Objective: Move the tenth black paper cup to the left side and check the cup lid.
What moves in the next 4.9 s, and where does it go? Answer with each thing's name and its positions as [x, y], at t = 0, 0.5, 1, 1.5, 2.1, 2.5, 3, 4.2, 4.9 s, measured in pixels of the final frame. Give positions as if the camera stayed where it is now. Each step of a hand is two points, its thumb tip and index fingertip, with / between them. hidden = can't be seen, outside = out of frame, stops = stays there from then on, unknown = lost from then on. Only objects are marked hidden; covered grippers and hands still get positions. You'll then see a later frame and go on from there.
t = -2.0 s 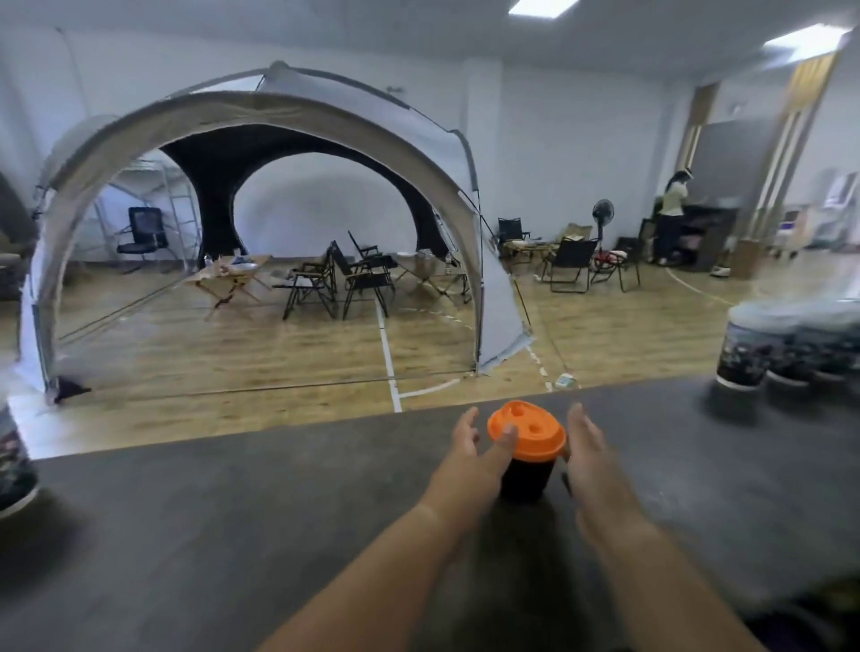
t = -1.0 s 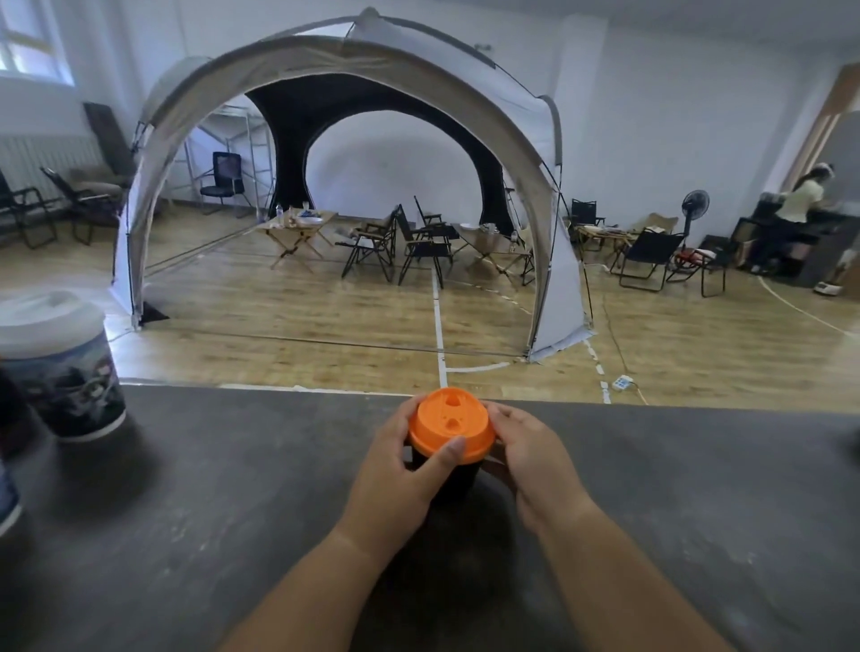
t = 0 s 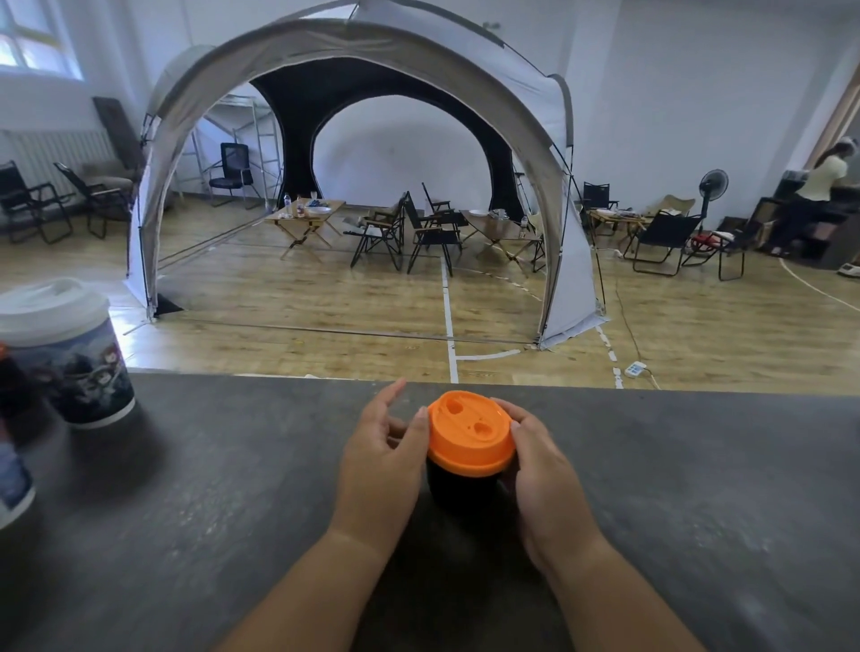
black paper cup with orange lid: [470, 450] [465, 466] [459, 452] [467, 446] [473, 442] [473, 445] [475, 420] [478, 424] [476, 415]
left hand: [421, 405]/[403, 375] [421, 399]/[453, 379] [410, 399]/[432, 370] [431, 404]/[450, 385] [440, 411]/[457, 397] [441, 408]/[457, 397] [471, 432]/[473, 398] [469, 423]/[485, 423] [461, 416]/[495, 431]
right hand: [508, 417]/[483, 403] [527, 404]/[485, 411] [501, 416]/[492, 384] [465, 436]/[489, 380] [459, 440]/[490, 377] [468, 430]/[488, 384] [508, 348]/[481, 372] [520, 372]/[490, 377] [520, 375]/[489, 377]

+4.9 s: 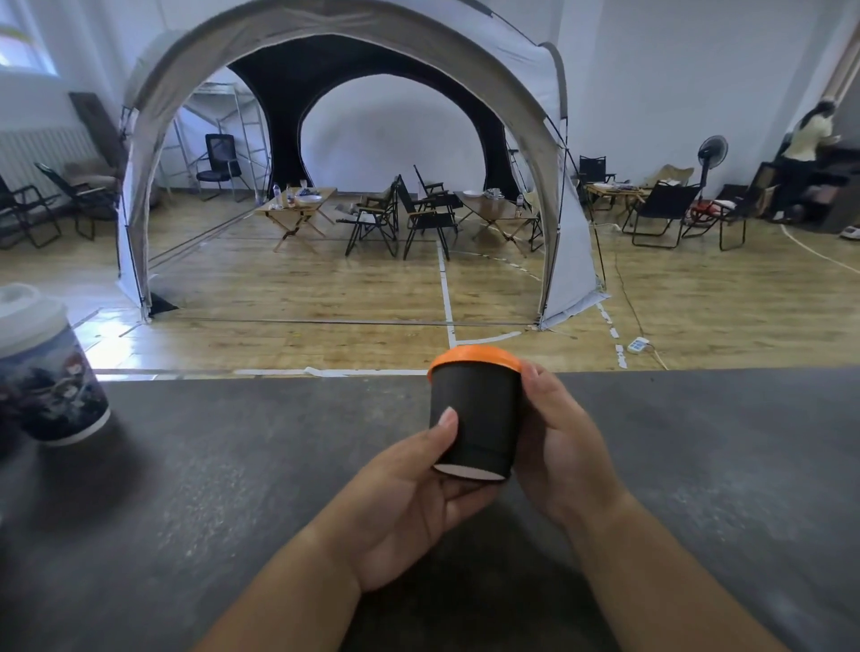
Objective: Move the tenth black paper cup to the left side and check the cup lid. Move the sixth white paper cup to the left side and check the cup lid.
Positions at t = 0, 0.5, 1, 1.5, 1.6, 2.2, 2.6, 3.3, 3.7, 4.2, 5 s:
black paper cup with orange lid: [474, 413] [471, 409] [470, 416] [484, 418] [483, 423] [466, 412] [465, 409] outside outside outside hidden
left hand: [457, 417]/[496, 429] [457, 418]/[483, 420] [465, 431]/[465, 410] [455, 424]/[481, 422] [460, 435]/[473, 421] [474, 446]/[446, 400] [476, 457]/[429, 385] [68, 617]/[51, 521] outside [143, 637]/[62, 513] outside
right hand: [520, 367]/[487, 369] [516, 361]/[486, 364] [505, 364]/[494, 354] [524, 366]/[484, 366] [524, 366]/[477, 371] [512, 374]/[498, 353] [526, 358]/[488, 357] [120, 513]/[159, 450] outside [191, 517]/[227, 473] outside

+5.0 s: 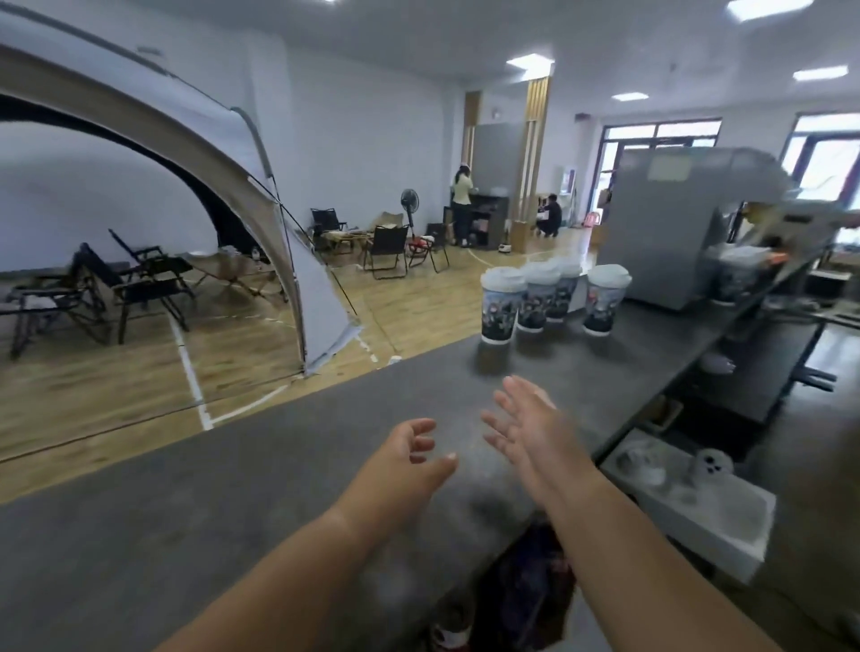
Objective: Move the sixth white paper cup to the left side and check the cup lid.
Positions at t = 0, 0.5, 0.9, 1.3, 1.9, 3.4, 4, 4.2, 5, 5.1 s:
illustrated paper cup with white lid: [500, 305] [500, 305] [495, 303] [378, 337] outside [9, 536] outside outside outside outside
illustrated paper cup with white lid: [536, 297] [536, 297] [537, 292] [457, 322] [198, 445] [153, 444] stops
left hand: [455, 453]/[437, 419] [546, 292]/[529, 254] [514, 291]/[514, 263] [408, 320]/[399, 275] outside outside outside outside outside outside
right hand: [504, 380]/[505, 373] [556, 281]/[564, 243] [537, 285]/[544, 267] [455, 318]/[458, 286] [177, 440]/[202, 362] outside outside outside outside outside

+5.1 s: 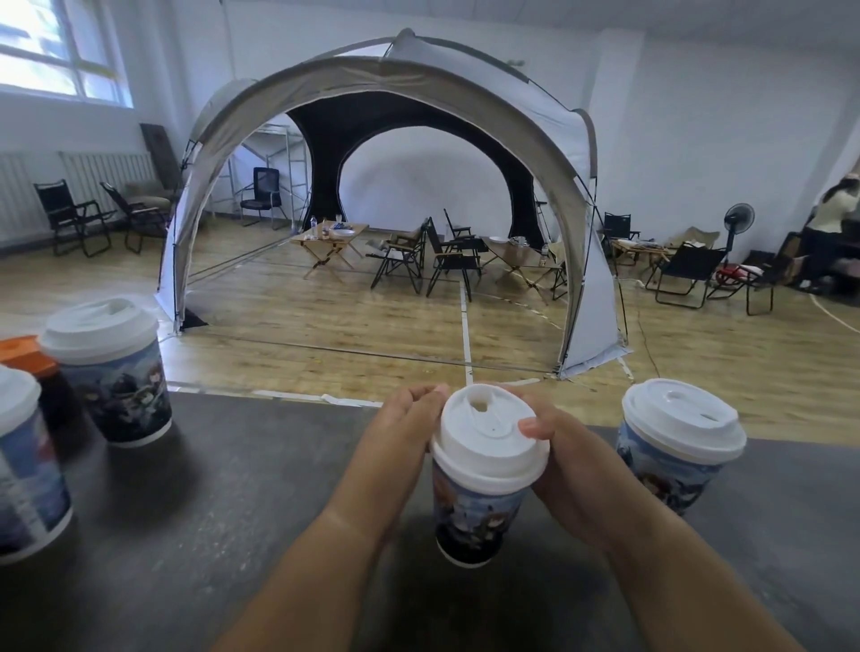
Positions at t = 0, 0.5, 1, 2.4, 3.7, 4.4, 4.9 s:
illustrated paper cup with white lid: [482, 475] [469, 471] [477, 472] [491, 471] [512, 457] [515, 462] [517, 446]
left hand: [445, 382]/[458, 396] [426, 390]/[439, 362] [435, 399]/[460, 396] [464, 420]/[474, 396] [513, 469]/[526, 467] [529, 507]/[528, 491] [527, 502]/[499, 455]
right hand: [513, 433]/[470, 398] [507, 386]/[476, 393] [536, 414]/[515, 386] [521, 431]/[522, 377] [564, 387]/[514, 391] [542, 405]/[514, 398] [535, 401]/[507, 399]

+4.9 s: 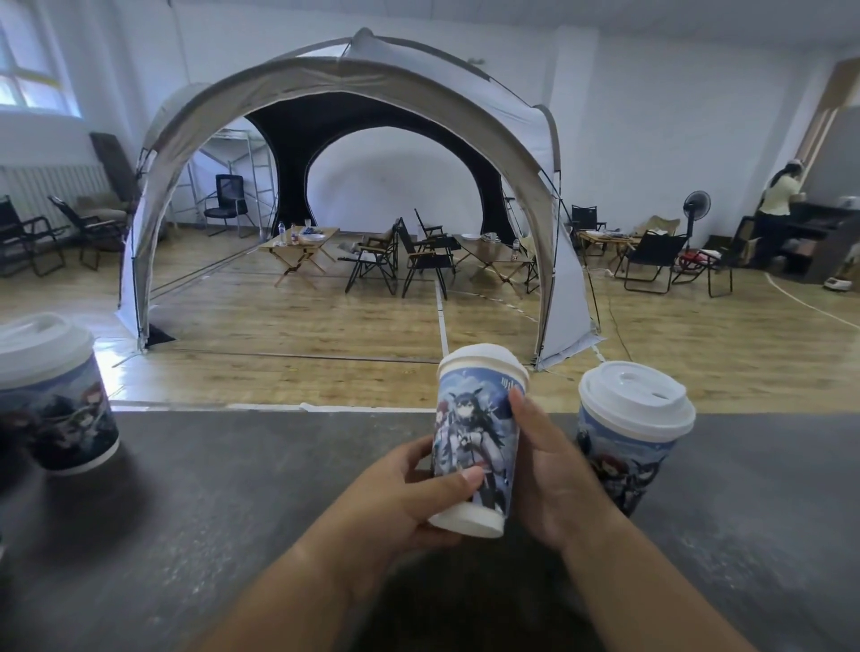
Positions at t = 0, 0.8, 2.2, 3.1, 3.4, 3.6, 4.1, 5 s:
illustrated paper cup with white lid: [477, 440] [472, 435] [480, 440] [474, 429] [476, 427] [471, 432] [446, 442] [444, 460]
left hand: [485, 495]/[461, 450] [479, 484]/[445, 438] [478, 483]/[473, 492] [472, 473]/[453, 464] [456, 466]/[464, 472] [462, 484]/[453, 459] [440, 513]/[425, 444] [414, 369]/[457, 379]
right hand: [491, 392]/[468, 392] [487, 405]/[475, 386] [496, 400]/[456, 409] [487, 401]/[469, 389] [488, 396]/[460, 396] [477, 413]/[468, 389] [444, 468]/[465, 381] [434, 412]/[456, 353]

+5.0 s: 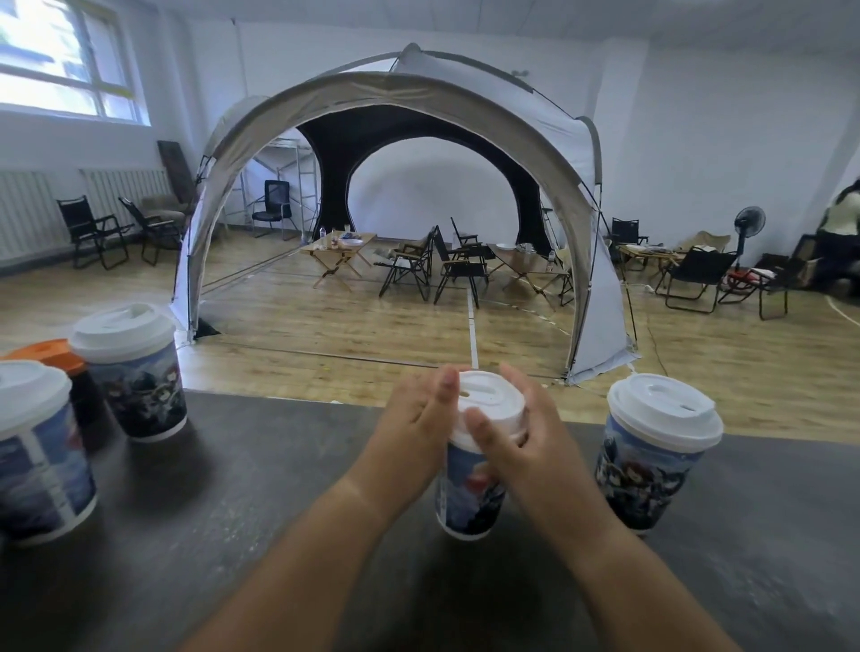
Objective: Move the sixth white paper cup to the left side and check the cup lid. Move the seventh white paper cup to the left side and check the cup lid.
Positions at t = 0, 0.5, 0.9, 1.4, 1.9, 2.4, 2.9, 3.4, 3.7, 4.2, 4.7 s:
illustrated paper cup with white lid: [474, 454] [485, 470] [475, 466] [236, 377] [232, 384] stops
illustrated paper cup with white lid: [652, 450] [652, 450] [652, 450] [652, 450] [652, 450] [652, 450] [655, 470] [628, 499] [627, 499] [643, 503] [646, 501]
left hand: [454, 366]/[492, 379] [456, 380]/[477, 385] [489, 427]/[458, 380] [257, 334]/[195, 311] [263, 373]/[150, 328] [536, 512]/[508, 436] [703, 418]/[638, 367] [659, 468]/[668, 438] [685, 457]/[650, 423] [689, 447]/[661, 422] [666, 440]/[625, 403]
right hand: [470, 405]/[491, 356] [515, 384]/[508, 350] [491, 395]/[480, 353] [391, 394]/[393, 385] [389, 401]/[392, 392] [550, 492]/[525, 483] [748, 454]/[669, 438] [663, 411]/[628, 418] [683, 425]/[641, 424] [722, 465]/[675, 425] [702, 451]/[673, 422]

